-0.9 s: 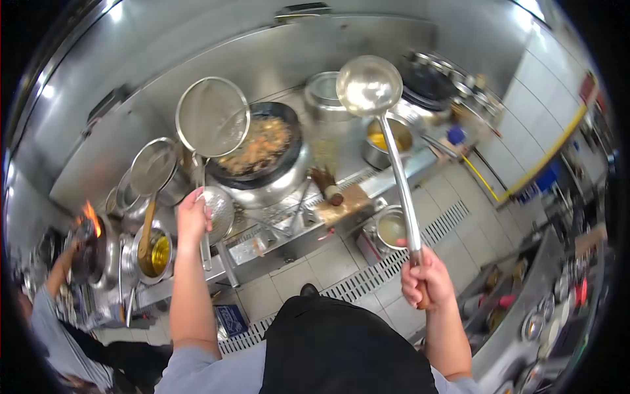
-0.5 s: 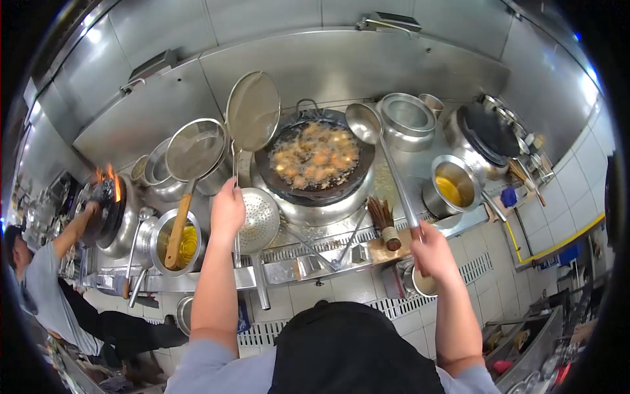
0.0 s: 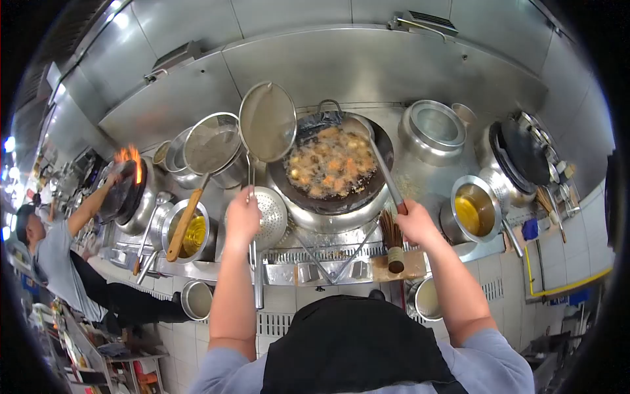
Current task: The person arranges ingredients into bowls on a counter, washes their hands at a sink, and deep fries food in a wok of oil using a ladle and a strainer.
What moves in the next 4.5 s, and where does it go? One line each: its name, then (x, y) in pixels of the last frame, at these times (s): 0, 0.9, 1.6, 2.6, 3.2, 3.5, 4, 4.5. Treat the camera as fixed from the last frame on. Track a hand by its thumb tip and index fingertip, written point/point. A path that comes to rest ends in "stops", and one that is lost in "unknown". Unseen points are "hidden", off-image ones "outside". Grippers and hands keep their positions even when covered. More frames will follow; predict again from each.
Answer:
wire-handled mesh strainer: (266, 128) (300, 152) (303, 161) (280, 164) (271, 164) (274, 166) (295, 167) (287, 164)
long steel ladle with wooden grip: (378, 160) (375, 158) (359, 149) (386, 171) (369, 175) (371, 173) (361, 153) (367, 149)
pale fried food cubes: hidden hidden (330, 160) (306, 157) (298, 157) (300, 161) (322, 161) (298, 166)
left hand: (253, 196)/(252, 187) (293, 206)/(292, 199) (293, 201)/(297, 203) (273, 223)/(274, 214) (266, 224)/(268, 215) (268, 225)/(269, 216) (285, 221)/(289, 215) (281, 221)/(285, 214)
right hand: (401, 215)/(403, 212) (412, 195)/(403, 196) (402, 226)/(395, 215) (421, 225)/(419, 225) (413, 217)/(400, 217) (412, 222)/(403, 219) (407, 231)/(399, 223) (405, 230)/(402, 214)

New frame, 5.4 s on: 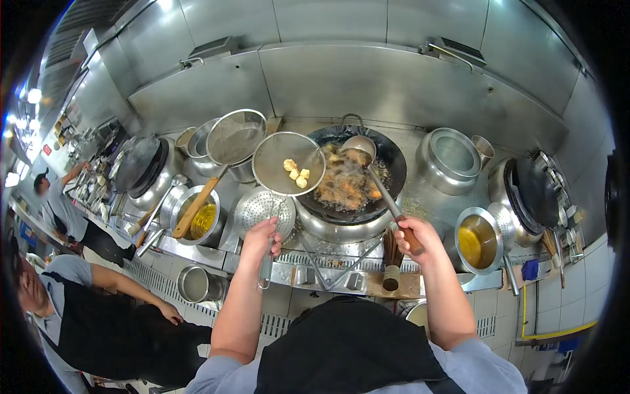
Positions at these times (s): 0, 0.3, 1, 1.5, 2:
wire-handled mesh strainer: (287, 169) (296, 169) (310, 168) (323, 170) (298, 159)
pale fried food cubes: (296, 173) (305, 173) (319, 173) (334, 176) (313, 162)
left hand: (273, 224)/(277, 218) (280, 221)/(283, 215) (294, 219)/(297, 212) (305, 215)/(308, 210) (287, 205)/(290, 201)
right hand: (401, 223)/(402, 223) (421, 229)/(409, 225) (413, 243)/(410, 243) (401, 262)/(399, 242) (432, 276)/(428, 256)

